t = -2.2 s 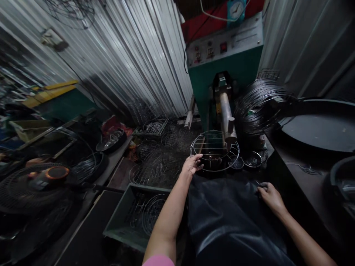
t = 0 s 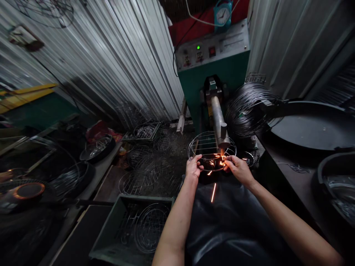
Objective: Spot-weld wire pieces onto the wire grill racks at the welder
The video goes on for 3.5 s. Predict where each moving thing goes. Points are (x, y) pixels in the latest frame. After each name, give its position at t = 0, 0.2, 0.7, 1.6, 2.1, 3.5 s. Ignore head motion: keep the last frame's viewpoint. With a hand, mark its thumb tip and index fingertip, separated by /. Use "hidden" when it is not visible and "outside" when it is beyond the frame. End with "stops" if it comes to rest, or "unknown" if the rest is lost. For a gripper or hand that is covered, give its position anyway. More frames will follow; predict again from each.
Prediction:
right hand: (224, 160)/(223, 161) (238, 164)/(234, 163) (219, 166)/(216, 163) (226, 166)/(225, 165) (225, 165)/(223, 165) (224, 160)/(222, 160)

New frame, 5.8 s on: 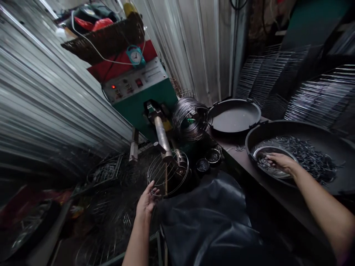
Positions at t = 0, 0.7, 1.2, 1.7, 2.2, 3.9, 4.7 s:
round wire grill rack: (168, 173) (168, 171) (168, 172) (167, 172) (164, 169) (166, 162) (166, 162)
left hand: (154, 182)/(154, 186) (147, 184)/(151, 187) (151, 182)/(152, 184) (154, 178)/(153, 182) (157, 175)/(152, 182) (158, 171)/(151, 174) (158, 171)/(151, 173)
right hand: (266, 155)/(266, 157) (225, 187)/(224, 185) (230, 186)/(230, 187) (223, 185)/(224, 185) (177, 174)/(179, 174) (177, 173)/(178, 173) (179, 176)/(179, 175)

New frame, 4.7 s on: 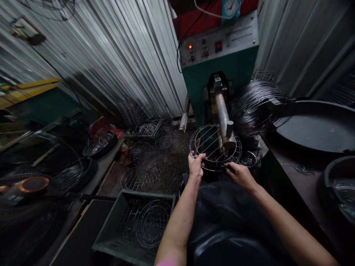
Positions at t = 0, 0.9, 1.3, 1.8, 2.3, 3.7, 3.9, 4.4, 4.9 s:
left hand: (205, 153)/(194, 151) (205, 153)/(197, 156) (206, 152)/(199, 156) (202, 152)/(197, 155) (202, 156)/(195, 159) (203, 155)/(195, 156) (203, 154)/(195, 156) (204, 154)/(198, 157) unknown
right hand: (226, 169)/(224, 167) (228, 162)/(228, 162) (227, 160)/(227, 161) (257, 192)/(254, 187) (247, 173)/(245, 172) (229, 165)/(227, 166) (230, 164)/(229, 165) (229, 160)/(228, 162) (245, 171)/(242, 169)

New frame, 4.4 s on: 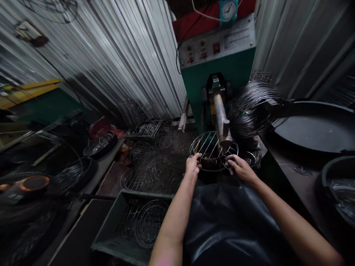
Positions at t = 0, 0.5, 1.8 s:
right hand: (227, 159)/(226, 161) (243, 170)/(240, 168) (249, 188)/(246, 188)

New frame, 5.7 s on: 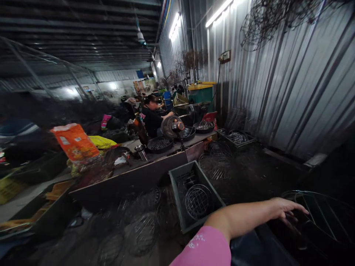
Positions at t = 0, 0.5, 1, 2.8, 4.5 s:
round wire grill rack: (319, 218) (318, 213) (344, 231) outside (354, 238)
left hand: (311, 216)/(299, 209) (314, 213)/(292, 198) (313, 214)/(299, 207) (317, 211)/(301, 205) (312, 211)/(298, 206)

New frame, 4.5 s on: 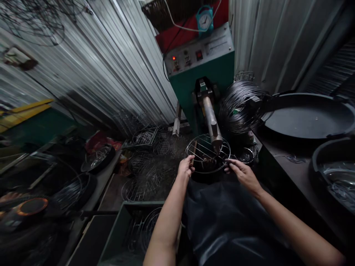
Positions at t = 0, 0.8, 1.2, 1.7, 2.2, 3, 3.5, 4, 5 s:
right hand: (228, 164)/(223, 162) (220, 161)/(219, 162) (220, 160)/(219, 160) (220, 158)/(220, 159) (221, 157)/(220, 159) (335, 191)/(341, 194) unknown

